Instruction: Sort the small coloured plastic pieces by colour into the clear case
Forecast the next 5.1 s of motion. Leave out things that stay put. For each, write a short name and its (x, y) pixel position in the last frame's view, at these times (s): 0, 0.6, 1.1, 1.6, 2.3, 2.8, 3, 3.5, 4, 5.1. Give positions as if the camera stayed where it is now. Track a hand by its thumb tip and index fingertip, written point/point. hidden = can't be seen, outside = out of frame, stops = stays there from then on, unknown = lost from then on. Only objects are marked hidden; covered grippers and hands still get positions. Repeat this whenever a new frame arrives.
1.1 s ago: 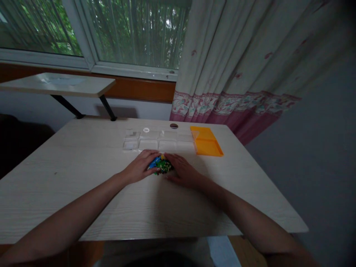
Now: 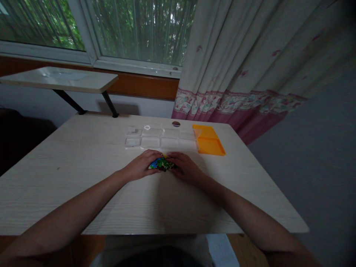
small green plastic piece: hidden hidden hidden hidden hidden (158, 157) (161, 158) (169, 153) (146, 141) (148, 143)
left hand: (160, 172)/(165, 158) (161, 170)/(164, 163) (161, 167)/(159, 163) (160, 165)/(159, 163) (157, 158)/(155, 157) (158, 161)/(157, 159) (159, 162)/(160, 159) (168, 152)/(168, 155) (144, 141)/(145, 141) (146, 144)/(146, 142)
right hand: (172, 170)/(167, 162) (173, 167)/(168, 163) (173, 167)/(169, 163) (173, 166)/(168, 162) (172, 166)/(167, 162) (160, 159)/(160, 162) (162, 159)/(161, 163) (172, 153)/(169, 157) (177, 148)/(173, 149) (165, 163)/(163, 161)

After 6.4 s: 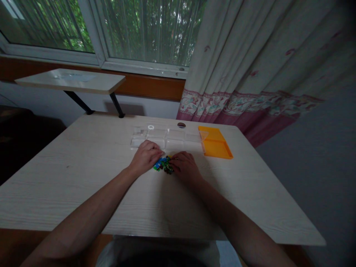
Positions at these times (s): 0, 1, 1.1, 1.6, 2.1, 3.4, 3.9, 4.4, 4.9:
small green plastic piece: hidden hidden hidden hidden (166, 158) (151, 146) (153, 146) hidden hidden
left hand: (162, 154)/(163, 154) (165, 159)/(165, 161) (165, 159)/(165, 161) (166, 161)/(170, 157) (165, 160)/(165, 161) (149, 142)/(147, 143) (147, 142)/(146, 143) (160, 152)/(160, 151) (168, 163)/(169, 160)
right hand: (170, 165)/(168, 164) (171, 167)/(169, 165) (172, 167)/(169, 166) (172, 160)/(170, 160) (174, 159)/(170, 158) (175, 159)/(174, 159) (175, 160)/(174, 159) (175, 159)/(173, 158) (172, 160)/(172, 161)

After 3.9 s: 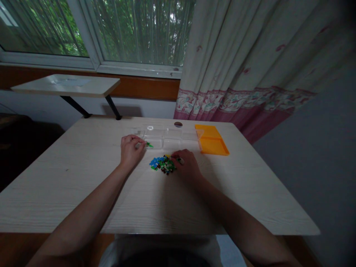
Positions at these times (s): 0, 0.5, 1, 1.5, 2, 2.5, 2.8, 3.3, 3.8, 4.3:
left hand: (145, 142)/(144, 143) (158, 151)/(157, 151) (165, 162)/(166, 159) (164, 161)/(167, 158) (164, 160)/(167, 157) (165, 161)/(169, 155) (164, 159)/(166, 159) (164, 160)/(167, 158) (165, 161)/(165, 158) (163, 159)/(164, 157)

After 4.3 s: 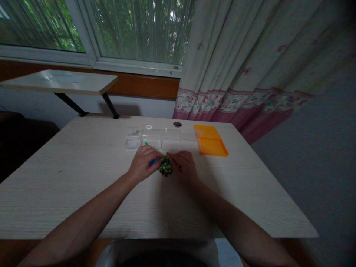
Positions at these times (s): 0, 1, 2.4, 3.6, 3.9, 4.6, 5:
small green plastic piece: (165, 156) (146, 142) (145, 147) hidden hidden hidden hidden
small green plastic piece: hidden hidden hidden (152, 157) (152, 157) (154, 157) (141, 142)
left hand: (161, 160)/(162, 158) (144, 144)/(142, 144) (142, 142)/(141, 144) (150, 158)/(149, 158) (152, 156)/(151, 156) (155, 156)/(153, 157) (139, 141)/(139, 143)
right hand: (170, 160)/(166, 155) (172, 168)/(169, 166) (169, 166)/(170, 166) stops

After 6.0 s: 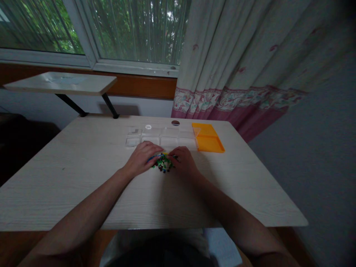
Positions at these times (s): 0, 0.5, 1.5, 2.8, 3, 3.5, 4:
small green plastic piece: hidden (164, 156) (148, 143) stops
left hand: (158, 158)/(163, 151) (162, 162)/(165, 156) (148, 143)/(146, 143) stops

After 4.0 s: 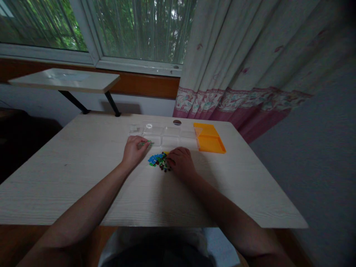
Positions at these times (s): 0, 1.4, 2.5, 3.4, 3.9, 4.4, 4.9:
small green plastic piece: hidden (166, 154) (151, 142) (152, 144) (148, 140) (149, 142) hidden
left hand: (150, 142)/(148, 143) (163, 158)/(167, 154) (151, 143)/(152, 142) (152, 143)/(152, 143) (147, 141)/(147, 138) (146, 140)/(150, 135) (164, 157)/(167, 152)

